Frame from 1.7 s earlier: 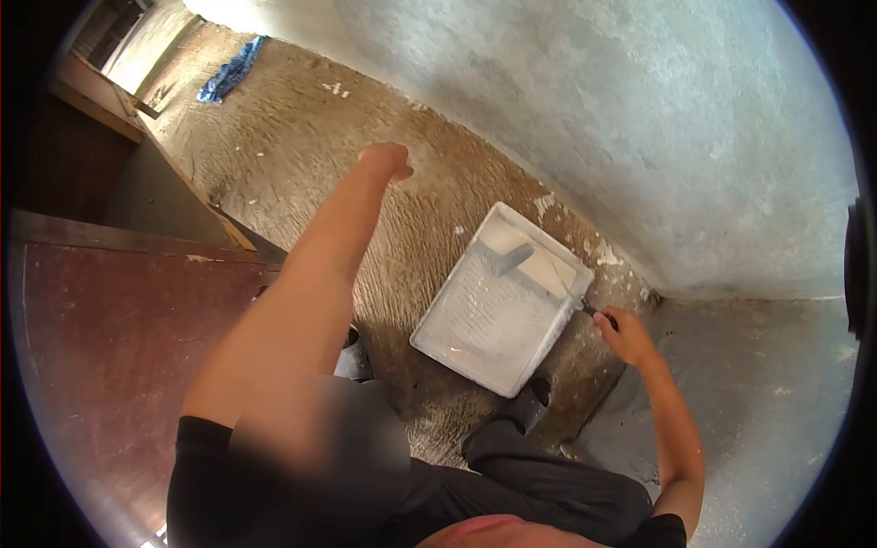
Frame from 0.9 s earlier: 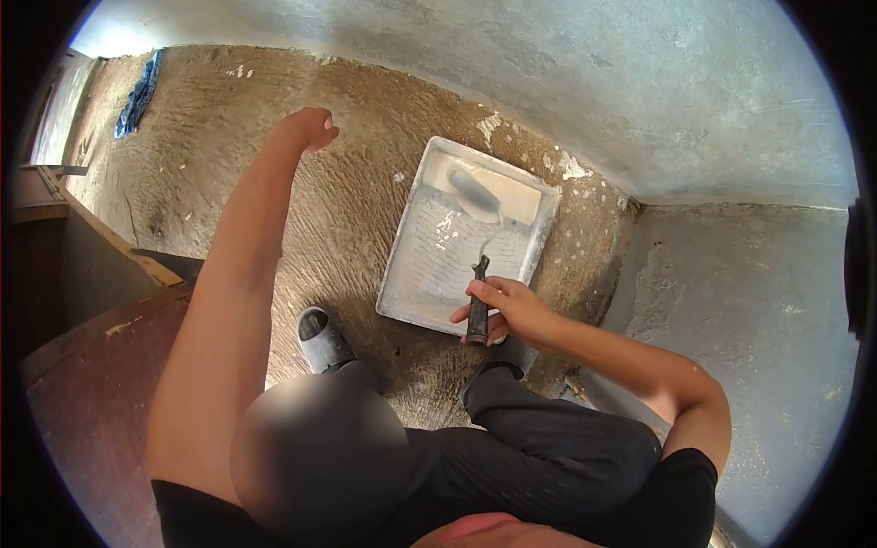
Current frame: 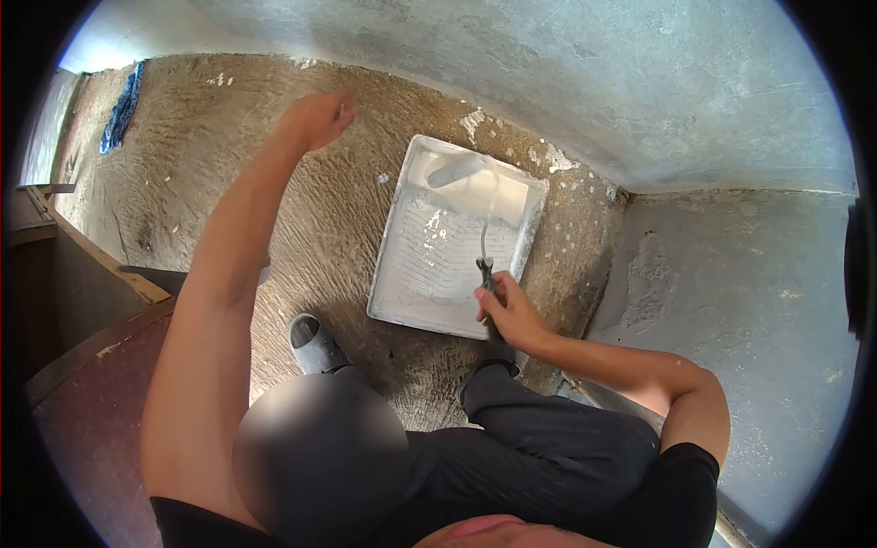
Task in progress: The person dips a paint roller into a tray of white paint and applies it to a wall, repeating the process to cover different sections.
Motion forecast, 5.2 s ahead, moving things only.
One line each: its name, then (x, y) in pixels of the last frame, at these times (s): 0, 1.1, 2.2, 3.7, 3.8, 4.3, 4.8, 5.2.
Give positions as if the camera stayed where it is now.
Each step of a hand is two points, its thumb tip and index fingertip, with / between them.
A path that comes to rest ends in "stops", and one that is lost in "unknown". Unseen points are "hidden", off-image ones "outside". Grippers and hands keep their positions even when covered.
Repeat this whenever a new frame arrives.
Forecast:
small paint roller with black handle: (484, 237) (481, 205) (323, 13) (329, 33) (348, 37) (256, 40) (225, 46) (348, 54)
left hand: (353, 111)/(342, 106) (356, 112)/(339, 117) (334, 325)/(331, 328) stops
right hand: (474, 295)/(478, 294) (506, 261)/(506, 254) (378, 57)/(379, 28) (370, 63)/(371, 44) (391, 72)/(394, 54) (286, 62)/(288, 47) (251, 67)/(258, 53) (390, 87)/(390, 67)

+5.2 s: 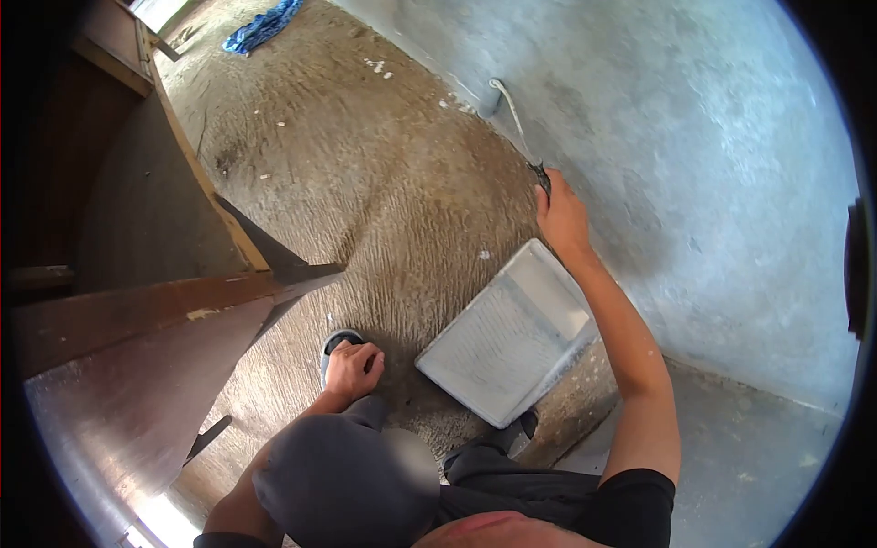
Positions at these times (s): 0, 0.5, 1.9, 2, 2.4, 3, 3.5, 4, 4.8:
small paint roller with black handle: (522, 137) (544, 160) (568, 185) (580, 199) (563, 118) outside (576, 140) outside (602, 63)
right hand: (541, 189)/(549, 171) (560, 216)/(568, 198) (583, 243)/(592, 225) (594, 257)/(603, 240) (578, 191)/(586, 172) (428, 29)/(439, 19) (591, 208)/(599, 189) (464, 24)/(471, 9) (626, 138)/(632, 114)

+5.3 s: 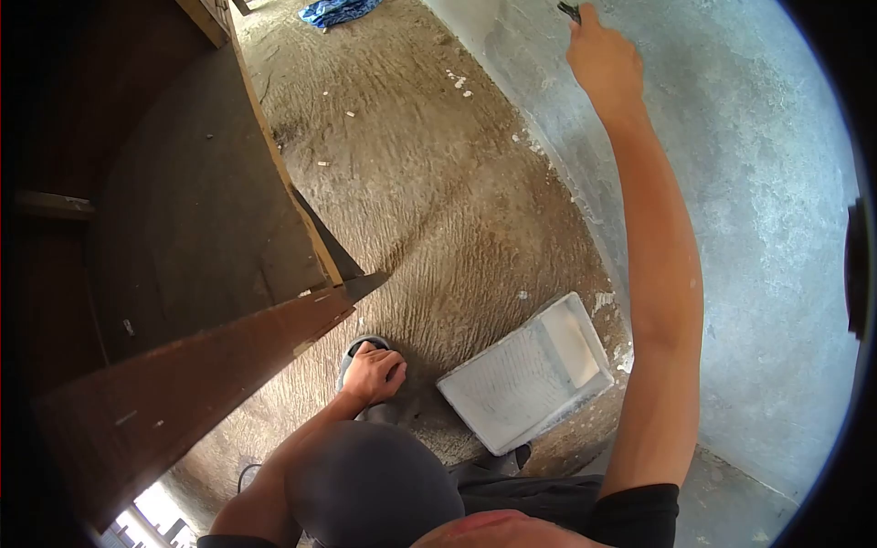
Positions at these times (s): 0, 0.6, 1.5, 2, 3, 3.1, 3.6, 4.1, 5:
small paint roller with black handle: (563, 7) (736, 151) (722, 244) (570, 306) (650, 264) (630, 187) (614, 154) (631, 228) (642, 347)
right hand: (584, 36)/(588, 25) (740, 235)/(745, 218) (708, 313)/(715, 300) (574, 377)/(585, 367) (639, 324)/(650, 311) (627, 252)/(636, 240) (622, 217)/(631, 206) (623, 287)/(630, 281) (626, 393)/(636, 387)

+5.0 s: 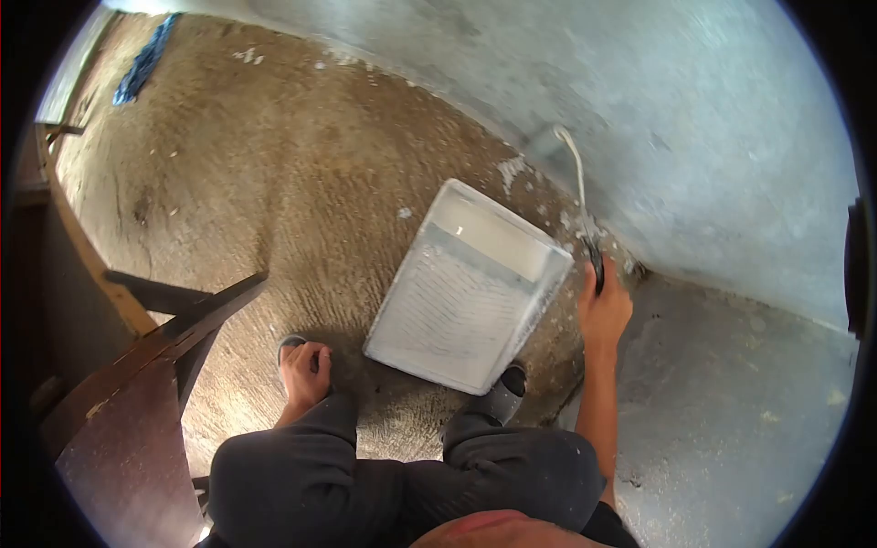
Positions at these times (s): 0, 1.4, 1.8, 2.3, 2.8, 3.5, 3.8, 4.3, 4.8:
small paint roller with black handle: (582, 203) (594, 246) (610, 271) (640, 302) (650, 293) (687, 264) (684, 272) (332, 189) (595, 220)
left hand: (326, 351)/(326, 356) (322, 346)/(321, 348) (321, 347)/(320, 348) (321, 345)/(321, 348) (321, 346)/(321, 348) (359, 331)/(355, 292) (373, 329)/(372, 295) (451, 405)/(443, 377) (351, 301)/(342, 258)
right hand: (588, 267)/(599, 255) (584, 303)/(595, 299) (593, 320)/(601, 320) (609, 336)/(590, 334) (620, 328)/(603, 323) (640, 312)/(615, 297) (633, 316)/(610, 307) (394, 310)/(404, 309) (529, 298)/(518, 300)

